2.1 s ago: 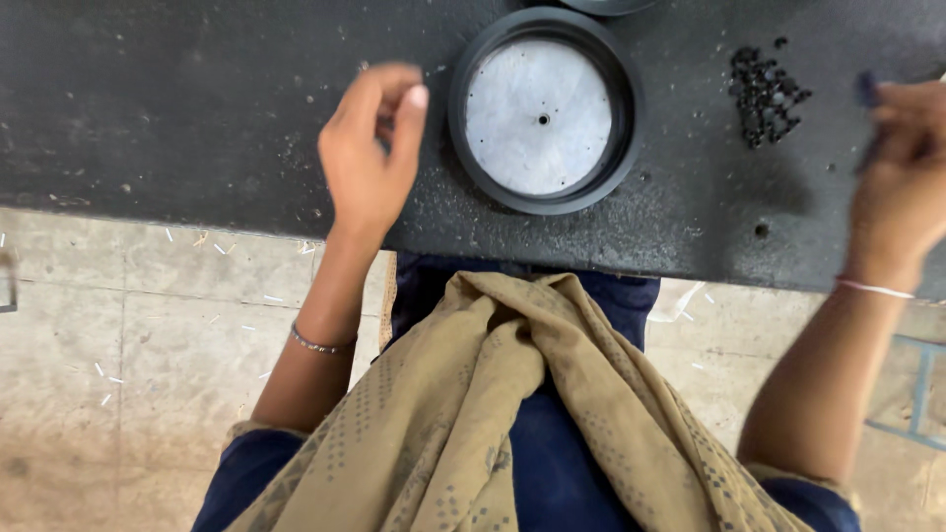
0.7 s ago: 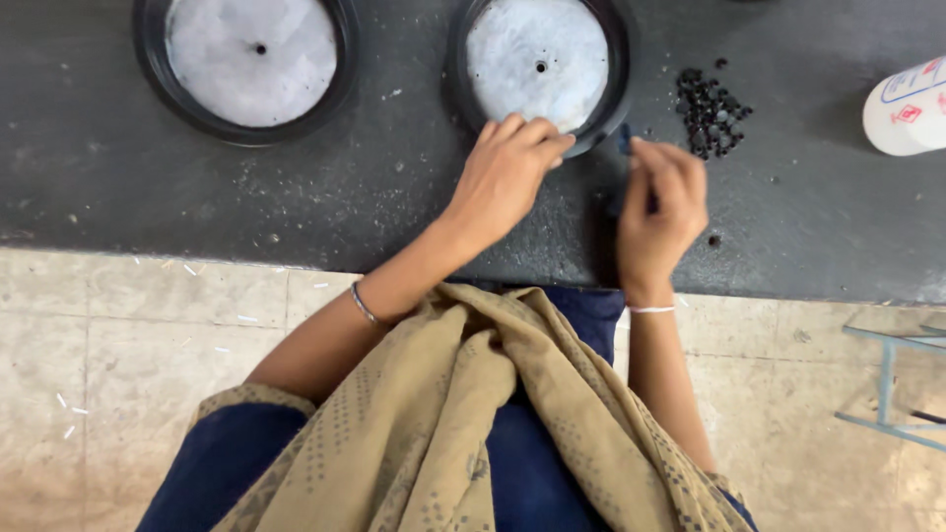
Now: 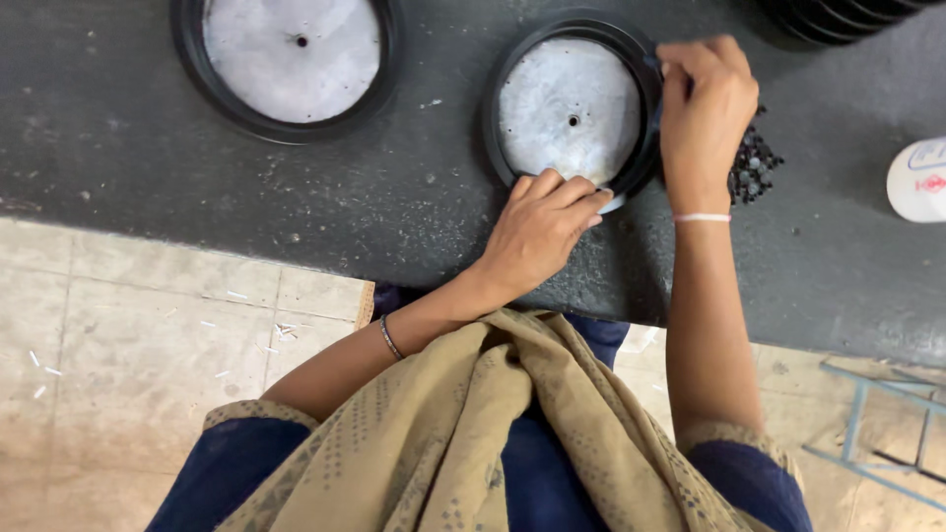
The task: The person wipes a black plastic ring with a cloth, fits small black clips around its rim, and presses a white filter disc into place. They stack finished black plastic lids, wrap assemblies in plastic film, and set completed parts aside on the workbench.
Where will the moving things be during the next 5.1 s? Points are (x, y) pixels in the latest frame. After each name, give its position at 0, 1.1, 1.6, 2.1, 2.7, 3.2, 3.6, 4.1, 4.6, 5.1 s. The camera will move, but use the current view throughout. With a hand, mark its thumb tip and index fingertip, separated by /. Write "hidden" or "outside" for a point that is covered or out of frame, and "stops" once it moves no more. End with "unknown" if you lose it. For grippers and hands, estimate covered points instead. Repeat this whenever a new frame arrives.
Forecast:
black round lid with ribbed back and white disc: (572, 115) (585, 102) (573, 114) (586, 101) (570, 116) (578, 115) (577, 118) (576, 121) (578, 129) (573, 119)
blue cloth: (655, 66) hidden hidden (522, 118) (585, 77) (635, 44) (627, 143) (618, 252) (838, 195) (861, 227)
left hand: (596, 221)/(610, 195) (597, 218)/(605, 210) (605, 219)/(616, 200) (598, 215)/(614, 200) (616, 212)/(600, 174) (607, 216)/(595, 191) (606, 215)/(593, 190) (589, 237)/(603, 148) (434, 103)/(432, 77) (558, 204)/(579, 183)
right hand: (680, 72)/(667, 58) (527, 71)/(504, 63) (587, 10)/outside (528, 86)/(499, 84) (644, 218)/(618, 208) (663, 37)/(638, 40) unknown

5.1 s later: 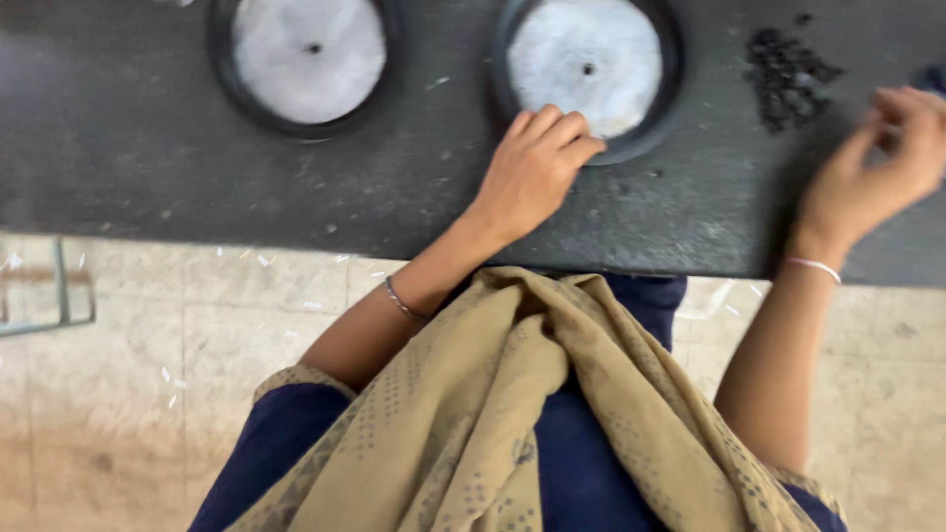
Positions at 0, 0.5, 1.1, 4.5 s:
black round lid with ribbed back and white disc: (587, 66) (605, 91) (601, 93) hidden
left hand: (586, 162)/(605, 136) outside outside/(529, 15) unknown
right hand: (873, 125)/(875, 103) (864, 121)/(877, 101) (804, 123)/(813, 122) unknown

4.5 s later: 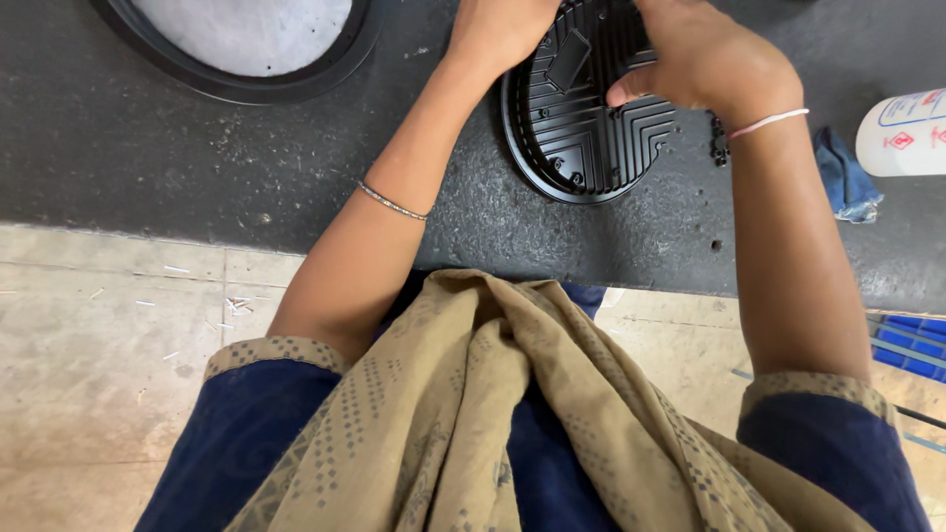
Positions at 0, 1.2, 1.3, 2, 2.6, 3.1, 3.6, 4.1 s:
black round lid with ribbed back and white disc: hidden (588, 99) (588, 97) (618, 88) outside outside outside hidden
black round lid with white disc: (244, 21) (244, 21) (244, 21) (244, 21) (244, 21) (244, 21) outside (553, 44)

